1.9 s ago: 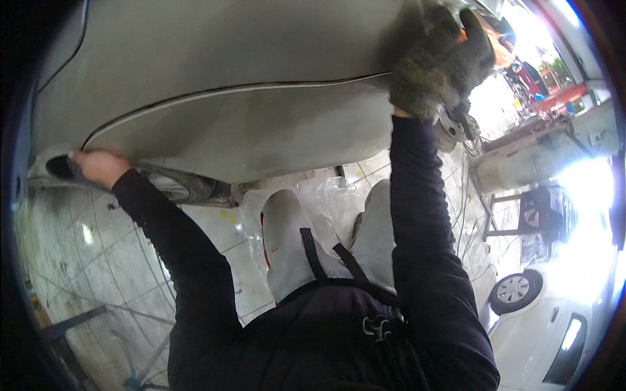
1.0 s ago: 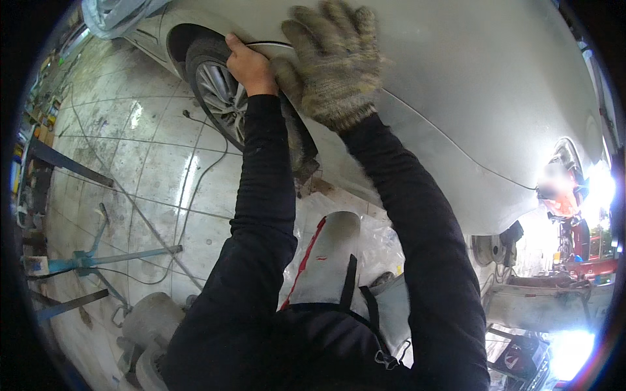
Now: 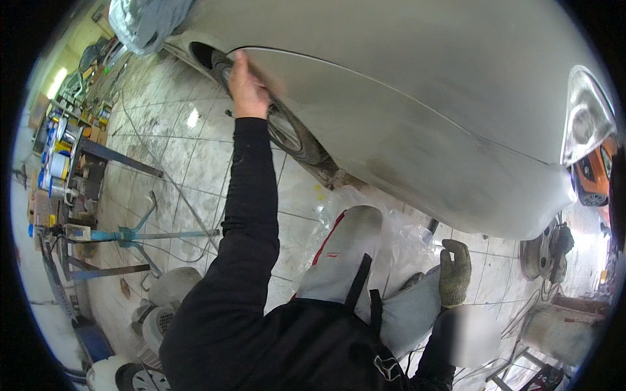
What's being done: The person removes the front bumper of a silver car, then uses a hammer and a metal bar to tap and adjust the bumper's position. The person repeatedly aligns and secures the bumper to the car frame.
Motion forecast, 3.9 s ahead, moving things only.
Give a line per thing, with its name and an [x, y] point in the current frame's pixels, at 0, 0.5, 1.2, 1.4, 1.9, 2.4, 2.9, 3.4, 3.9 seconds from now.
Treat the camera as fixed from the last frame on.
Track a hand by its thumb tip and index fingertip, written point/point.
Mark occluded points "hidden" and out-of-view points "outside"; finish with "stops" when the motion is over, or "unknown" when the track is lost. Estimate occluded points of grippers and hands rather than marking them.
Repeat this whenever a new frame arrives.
left hand: [237, 54]/[251, 50] [316, 74]/[277, 68] [518, 219]/[494, 171] [500, 222]/[458, 185] [515, 212]/[470, 173] [523, 219]/[479, 186] [519, 241]/[488, 246] [550, 258]/[534, 262] [571, 187]/[563, 190]
right hand: [443, 254]/[445, 245] [446, 256]/[445, 254] [510, 362]/[501, 365] [531, 361]/[522, 366] [567, 306]/[560, 308] [575, 269]/[568, 272] [580, 250]/[575, 255] [584, 169]/[581, 177] [571, 139]/[569, 149]

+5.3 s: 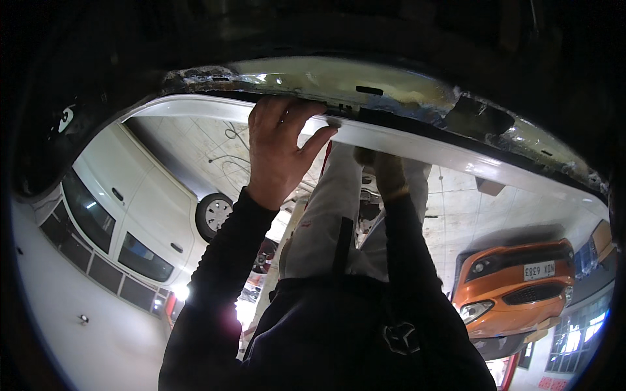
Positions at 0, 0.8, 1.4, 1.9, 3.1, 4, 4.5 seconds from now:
orange-handled screwdriver: outside outside outside outside outside [216, 30] [195, 232]
silver car bumper: [401, 143] [383, 133] [400, 110] [404, 103] [416, 115] [404, 116] [411, 108]
left hand: [329, 131]/[318, 108] [327, 123]/[319, 113] [338, 114]/[331, 104] [334, 106]/[335, 97] [318, 100]/[319, 86] [165, 15]/[167, 13] [182, 213]/[189, 175]
right hand: [363, 155]/[364, 145] [366, 116]/[371, 109] [388, 95]/[371, 74] [376, 91]/[377, 69] [354, 122]/[352, 101] [344, 125]/[365, 111] [336, 118]/[368, 101]

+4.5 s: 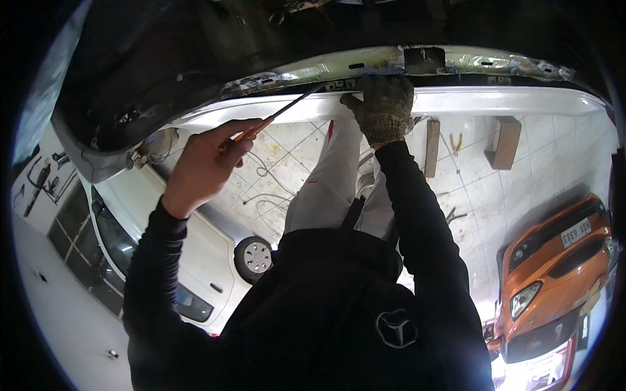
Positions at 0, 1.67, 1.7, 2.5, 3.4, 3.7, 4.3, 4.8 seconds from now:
orange-handled screwdriver: [271, 118] [309, 105] [307, 106] [315, 92] [314, 102] [300, 144] [428, 77] [507, 57]
silver car bumper: [406, 102] [413, 107] [412, 106] [412, 106] [415, 104] [421, 100] [412, 103] [421, 100]
left hand: [250, 145]/[256, 126] [269, 147]/[286, 120] [270, 146]/[287, 118] [281, 120]/[288, 111] [281, 150]/[293, 116] [278, 195]/[275, 165] [360, 154]/[381, 119] [443, 110]/[465, 86]
right hand: [345, 99]/[362, 82] [343, 100]/[357, 87] [343, 99]/[357, 86] [343, 97]/[355, 89] [346, 94]/[356, 83] [362, 98]/[380, 98] [445, 100]/[458, 97] [507, 99]/[517, 85]

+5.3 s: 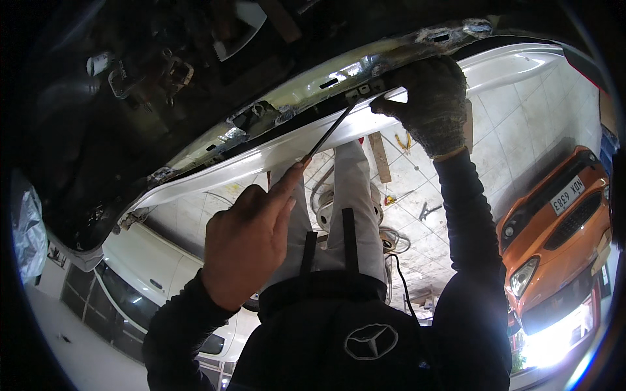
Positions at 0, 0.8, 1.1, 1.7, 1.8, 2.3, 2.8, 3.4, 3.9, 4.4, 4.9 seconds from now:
orange-handled screwdriver: [310, 155] [329, 154] [230, 167] [215, 204] [182, 197] [149, 187] [130, 159] hidden hidden hidden hidden
silver car bumper: [289, 147] [282, 147] [294, 140] [294, 140] [294, 140] [294, 140] [294, 140] [307, 140] [302, 131] [300, 126] [302, 124]
left hand: [288, 207]/[300, 163] [305, 217]/[321, 167] [225, 231]/[213, 189] [223, 229]/[217, 214] [197, 221]/[187, 209] [170, 207]/[158, 199] [143, 167]/[130, 160] [145, 119]/[138, 116] [224, 199]/[228, 189] [229, 193]/[241, 177] [205, 189]/[215, 166]
right hand: [382, 108]/[392, 83] [375, 103]/[391, 81] [416, 101]/[456, 93] [398, 99]/[425, 101] [406, 131]/[416, 124] [339, 160]/[328, 152] [338, 156]/[325, 144] [366, 143]/[373, 123] [422, 109]/[446, 101] [429, 124]/[460, 109] [388, 106]/[425, 94]

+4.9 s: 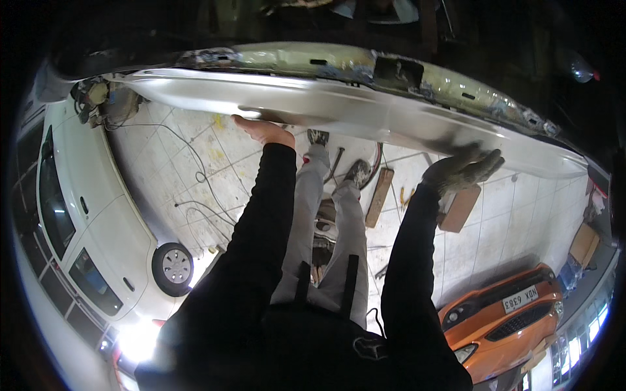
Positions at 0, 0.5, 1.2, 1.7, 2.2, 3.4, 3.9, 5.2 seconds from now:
silver car bumper: [377, 117] [367, 106] [379, 95] stops
left hand: [228, 116]/[244, 106] [296, 92]/[265, 34] [271, 105]/[261, 63] [218, 220]/[210, 211] [232, 213]/[233, 198] [218, 318]/[224, 311] [185, 316]/[191, 311] [152, 278]/[157, 272]
right hand: [477, 143]/[499, 151] [382, 92]/[412, 40] [348, 159]/[393, 134] [365, 275]/[356, 282] [444, 236]/[434, 226] [377, 253]/[377, 248] [333, 272]/[339, 266] [228, 211]/[230, 204]

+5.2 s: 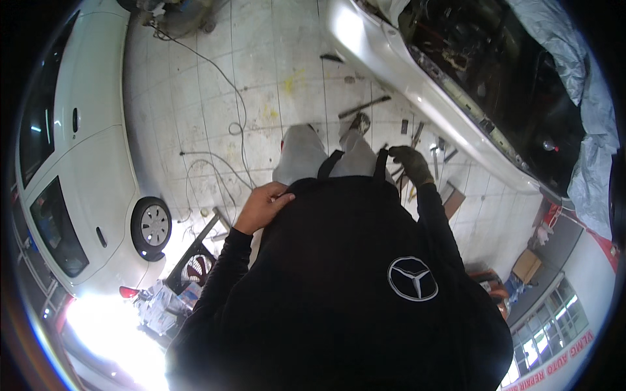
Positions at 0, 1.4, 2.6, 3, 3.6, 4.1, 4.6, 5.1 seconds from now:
left hand: [292, 198]/[287, 194] [250, 60]/[255, 59] [236, 159]/[241, 160] [230, 165]/[235, 168] [208, 95]/[215, 99] [207, 112]/[205, 117] [326, 25]/[317, 16] outside
right hand: [397, 156]/[391, 152] [313, 187]/[313, 182] [370, 186]/[365, 188] [375, 187]/[368, 186] [368, 195]/[369, 185] [344, 182]/[338, 180] [356, 108]/[378, 112] [360, 24]/[379, 15]

